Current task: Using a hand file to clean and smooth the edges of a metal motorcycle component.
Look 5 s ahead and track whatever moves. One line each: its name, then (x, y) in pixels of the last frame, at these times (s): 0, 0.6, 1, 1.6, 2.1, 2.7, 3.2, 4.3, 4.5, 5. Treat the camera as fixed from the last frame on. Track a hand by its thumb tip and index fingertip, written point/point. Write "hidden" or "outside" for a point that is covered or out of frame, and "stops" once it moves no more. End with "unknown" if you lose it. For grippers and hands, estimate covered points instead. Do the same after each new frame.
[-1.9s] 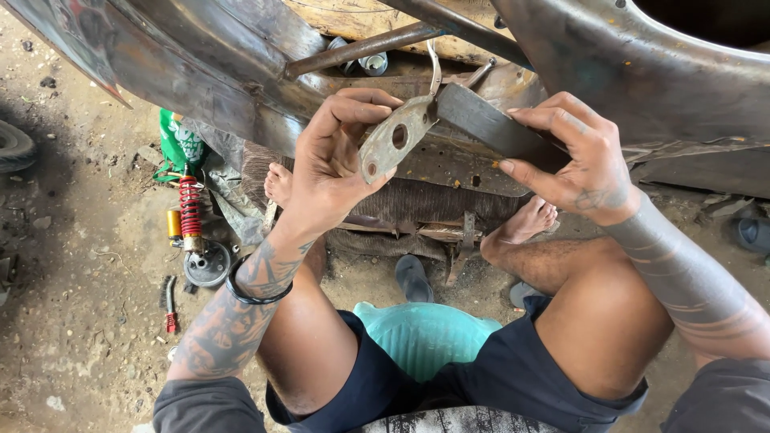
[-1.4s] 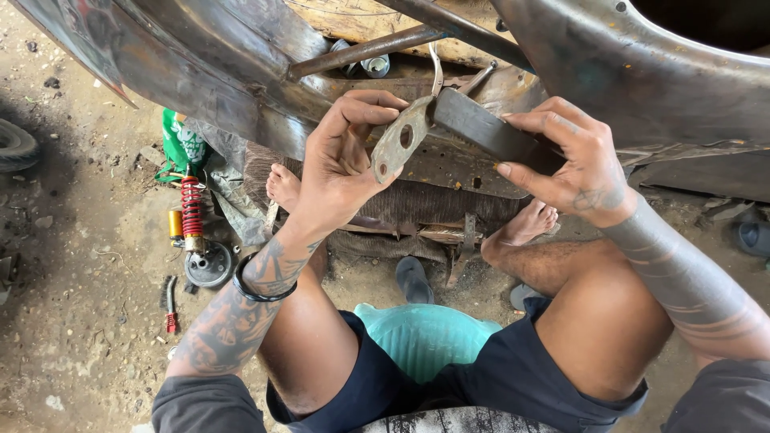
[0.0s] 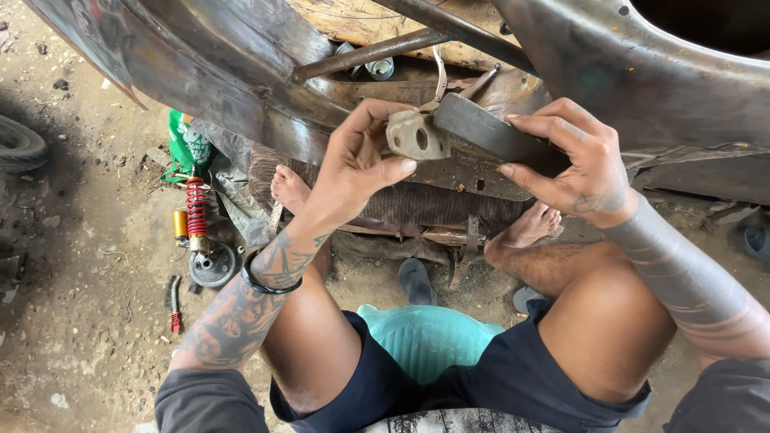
oval metal bracket with three holes: (417, 136) (374, 114) (404, 136) (406, 137) (404, 135) (403, 133) (403, 134) (405, 136) (396, 127) (398, 129)
left hand: (412, 165)/(408, 117) (369, 144)/(358, 89) (397, 164)/(392, 114) (397, 164)/(390, 117) (398, 163)/(387, 116) (399, 163)/(386, 116) (395, 165)/(386, 114) (404, 164)/(387, 120) (394, 159)/(376, 112) (396, 158)/(379, 113)

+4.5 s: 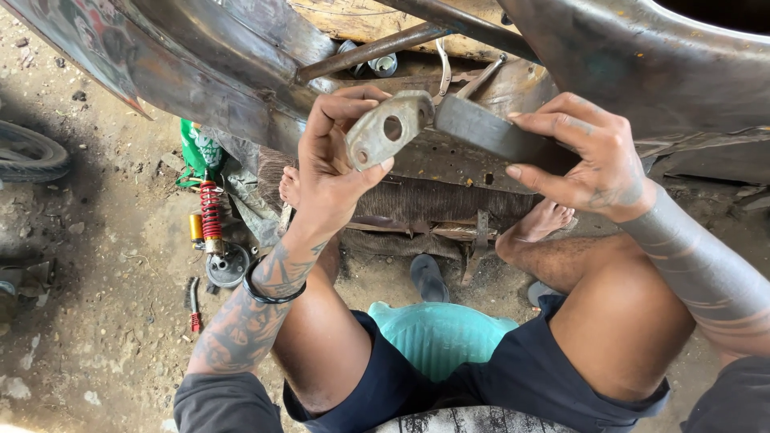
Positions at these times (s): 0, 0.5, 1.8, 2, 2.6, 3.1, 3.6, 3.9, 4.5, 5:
oval metal bracket with three holes: (390, 129) (393, 131) (390, 152) (394, 153) (401, 149) stops
dark block-handled wire brush: (505, 135) (510, 131) (520, 123) (519, 129) (510, 143) (507, 142) (508, 139) (508, 137) (508, 143) (507, 144)
left hand: (390, 162)/(369, 114) (391, 160)/(372, 116) (382, 182)/(375, 129) (386, 181)/(379, 129) (391, 183)/(386, 128) (394, 175)/(386, 124) stops
right hand: (510, 168)/(516, 117) (512, 170)/(519, 118) (535, 156)/(524, 113) (531, 160)/(523, 118) (520, 170)/(513, 119) stops

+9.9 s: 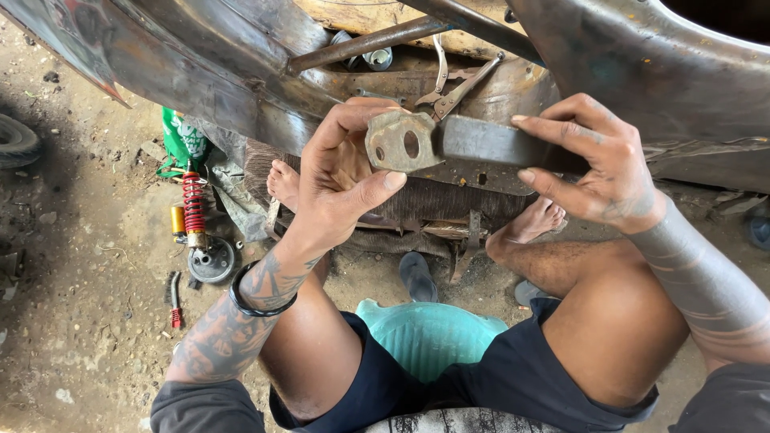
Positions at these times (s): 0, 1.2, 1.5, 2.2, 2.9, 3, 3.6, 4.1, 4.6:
oval metal bracket with three holes: (404, 142) (392, 138) (376, 160) (387, 167) (403, 161) (407, 161) (411, 154) stops
dark block-handled wire brush: (511, 146) (517, 123) (527, 108) (530, 116) (523, 136) (521, 136) (515, 141) (516, 130) (509, 125)
left hand: (399, 176)/(387, 122) (383, 172)/(372, 117) (358, 190)/(361, 128) (370, 198)/(371, 141) (393, 194)/(388, 139) (399, 194)/(393, 140) (405, 186)/(394, 135) stops
right hand: (523, 173)/(521, 119) (525, 152)/(530, 100) (532, 136)/(540, 90) (533, 150)/(537, 97) (520, 162)/(528, 111) (518, 161)/(526, 110) (512, 165)/(517, 116) (515, 155)/(520, 104) (513, 156)/(520, 103)

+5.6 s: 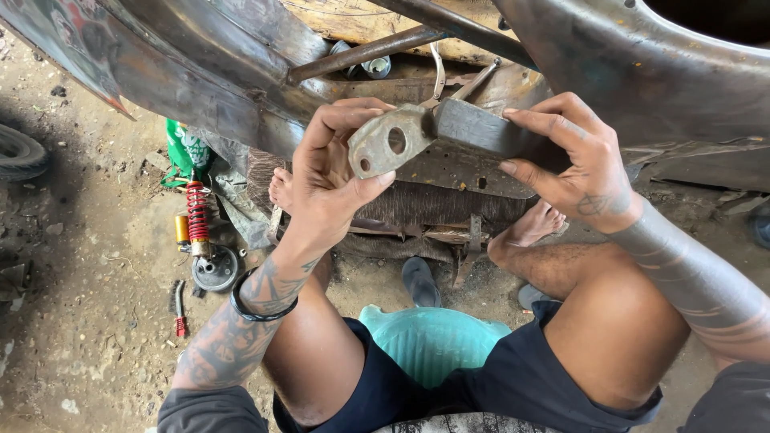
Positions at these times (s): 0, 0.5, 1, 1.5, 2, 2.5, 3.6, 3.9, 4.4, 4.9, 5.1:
oval metal bracket with three holes: (393, 141) (406, 150) (409, 148) (434, 160) (432, 158) (412, 140) (410, 135) (419, 143) (440, 157) (414, 185) (384, 174)
dark block-handled wire brush: (500, 135) (500, 136) (497, 137) (500, 143) (495, 141) (495, 137) (502, 133) (513, 131) (542, 144) (587, 140) (576, 136)
left hand: (387, 174)/(372, 123) (399, 183)/(387, 130) (403, 184)/(394, 129) (426, 185)/(427, 151) (424, 182)/(425, 149) (408, 165)/(403, 128) (407, 164)/(392, 117) (411, 173)/(401, 122) (412, 177)/(428, 128) (392, 165)/(424, 161) (370, 152)/(392, 146)
right hand: (503, 166)/(512, 114) (500, 165)/(512, 115) (498, 167)/(510, 116) (497, 171)/(511, 118) (498, 170)/(507, 119) (502, 165)/(504, 117) (514, 157)/(510, 113) (520, 156)/(517, 111) (549, 170)/(563, 108) (591, 179)/(627, 110) (576, 169)/(613, 105)

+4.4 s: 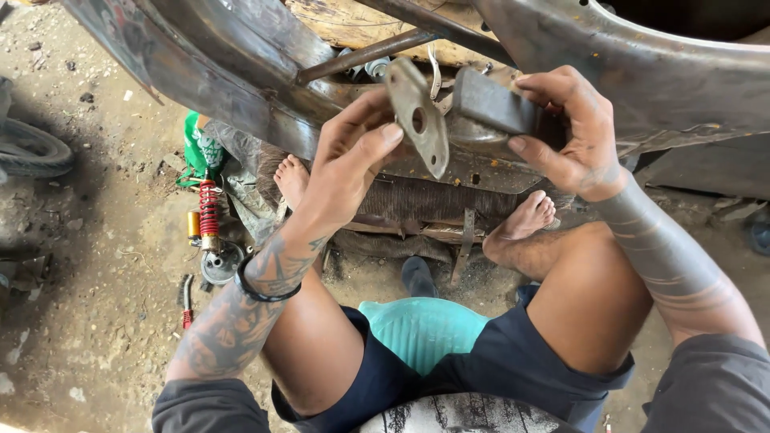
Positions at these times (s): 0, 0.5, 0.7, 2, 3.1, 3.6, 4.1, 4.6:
oval metal bracket with three holes: (417, 118) (394, 137) (372, 135) (401, 156) (366, 127) (402, 128) stops
dark block-handled wire brush: (509, 115) (543, 108) (535, 108) (498, 75) (499, 138) (494, 135) (491, 136) (488, 137)
left hand: (394, 133)/(408, 95) (375, 115)/(403, 119) (360, 112)/(380, 112) (381, 132)/(418, 154) (336, 123)/(371, 103) (381, 117)/(405, 104) (386, 118)/(404, 113) (382, 118)/(399, 120)
right hand: (515, 138)/(525, 84) (547, 141)/(573, 82) (536, 134)/(564, 80) (528, 117)/(532, 49) (497, 163)/(501, 114) (498, 159)/(500, 111) stops

